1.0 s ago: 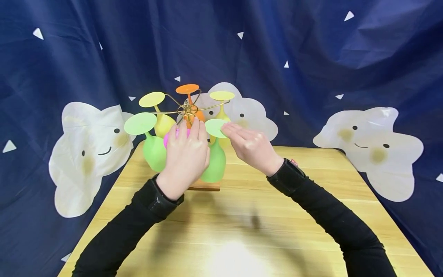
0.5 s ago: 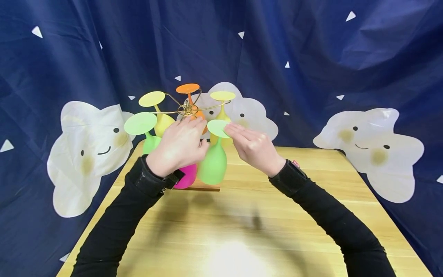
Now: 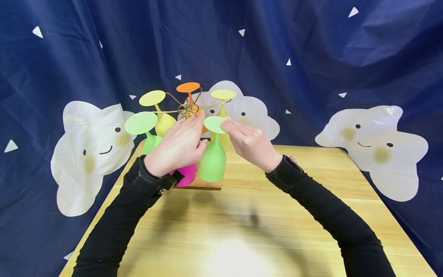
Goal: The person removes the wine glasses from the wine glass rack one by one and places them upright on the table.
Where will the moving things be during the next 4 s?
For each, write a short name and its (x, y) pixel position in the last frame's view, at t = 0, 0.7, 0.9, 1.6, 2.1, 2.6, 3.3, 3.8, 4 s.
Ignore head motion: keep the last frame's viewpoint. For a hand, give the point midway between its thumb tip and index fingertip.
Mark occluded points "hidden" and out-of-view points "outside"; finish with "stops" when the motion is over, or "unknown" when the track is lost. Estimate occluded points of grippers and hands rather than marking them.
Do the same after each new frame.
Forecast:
green plastic wine glass: (215, 152) (221, 141) (231, 143) (258, 178) (263, 188) (292, 163) (299, 168) stops
left hand: (204, 126) (207, 132) (206, 132) (230, 159) (262, 187) (293, 157) (299, 162) (291, 181) (287, 183)
right hand: (224, 130) (234, 117) (248, 121) (273, 166) (267, 191) (294, 159) (301, 164) (307, 168) (320, 154)

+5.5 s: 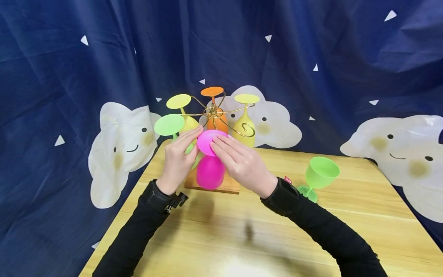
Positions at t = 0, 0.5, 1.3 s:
pink plastic wine glass: (211, 163) (201, 163) (218, 153)
left hand: (202, 136) (203, 139) (207, 144)
right hand: (214, 151) (207, 148) (222, 133)

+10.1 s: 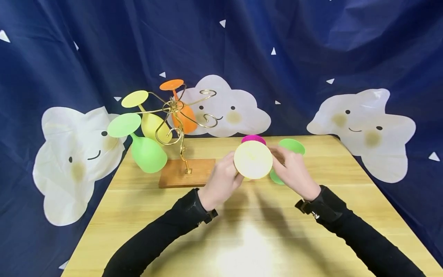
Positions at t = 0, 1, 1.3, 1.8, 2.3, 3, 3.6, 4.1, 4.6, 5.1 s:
yellow plastic wine glass: (253, 162) (280, 174) (283, 170) (282, 172) stops
left hand: (250, 162) (274, 177) (279, 163) (276, 171) (275, 178) (245, 175) (163, 132) (132, 126) (124, 127) (115, 123)
right hand: (265, 152) (283, 160) (286, 159) (281, 169) (279, 175) (274, 150) (191, 131) (155, 147) (161, 143) (161, 143)

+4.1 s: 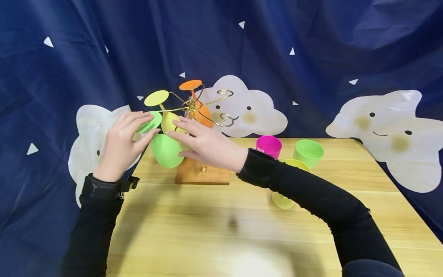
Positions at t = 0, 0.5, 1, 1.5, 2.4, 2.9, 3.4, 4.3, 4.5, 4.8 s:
green plastic wine glass: (163, 143) (164, 142) (162, 140) (171, 136) (170, 170) (202, 185) (223, 173) (235, 187) (240, 174) (248, 163)
left hand: (154, 124) (147, 124) (139, 121) (156, 115) (152, 154) (189, 171) (200, 160) (233, 165) (234, 155) (242, 150)
right hand: (174, 144) (179, 140) (179, 141) (179, 141) (181, 177) (197, 188) (223, 174) (234, 181) (245, 171) (252, 159)

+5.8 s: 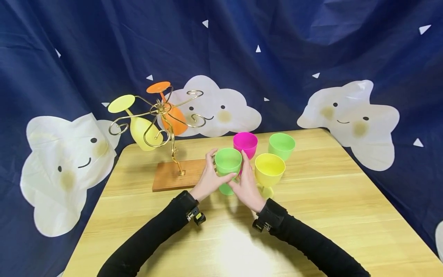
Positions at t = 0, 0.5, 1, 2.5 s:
left hand: (225, 161) (215, 151) (121, 96) (120, 105)
right hand: (234, 165) (221, 147) (159, 148) (156, 151)

